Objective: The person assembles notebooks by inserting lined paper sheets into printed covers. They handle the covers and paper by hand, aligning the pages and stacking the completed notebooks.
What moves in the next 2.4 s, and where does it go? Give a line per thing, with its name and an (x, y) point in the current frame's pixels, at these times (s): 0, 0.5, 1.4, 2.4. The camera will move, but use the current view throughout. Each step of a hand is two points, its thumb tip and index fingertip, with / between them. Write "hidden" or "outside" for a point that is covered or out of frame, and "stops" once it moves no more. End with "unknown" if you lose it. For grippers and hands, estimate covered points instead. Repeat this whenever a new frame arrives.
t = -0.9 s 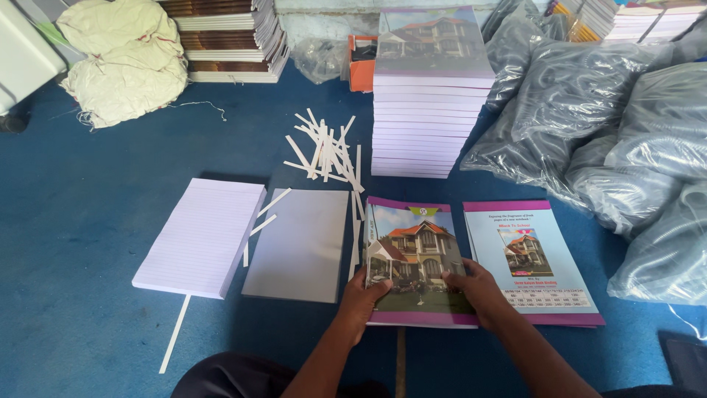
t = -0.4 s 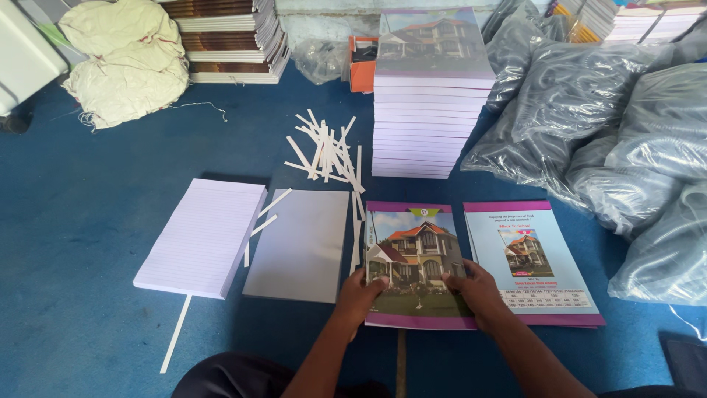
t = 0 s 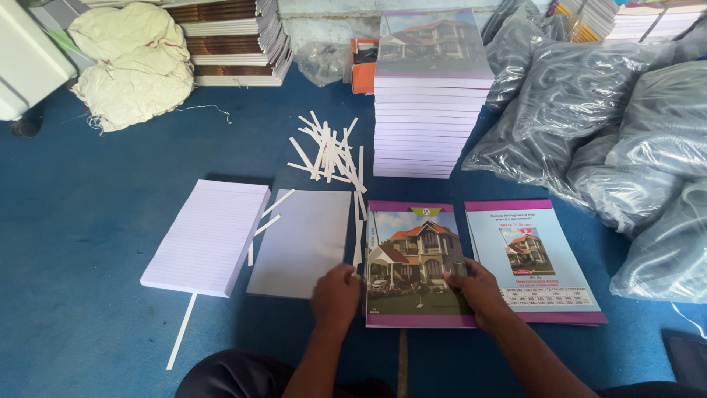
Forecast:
translucent plastic sheet: (302, 243) (303, 244) (316, 246) (376, 261)
left hand: (357, 277)/(352, 270) (346, 290)/(323, 272) (349, 265)/(347, 267) (408, 296)/(401, 281)

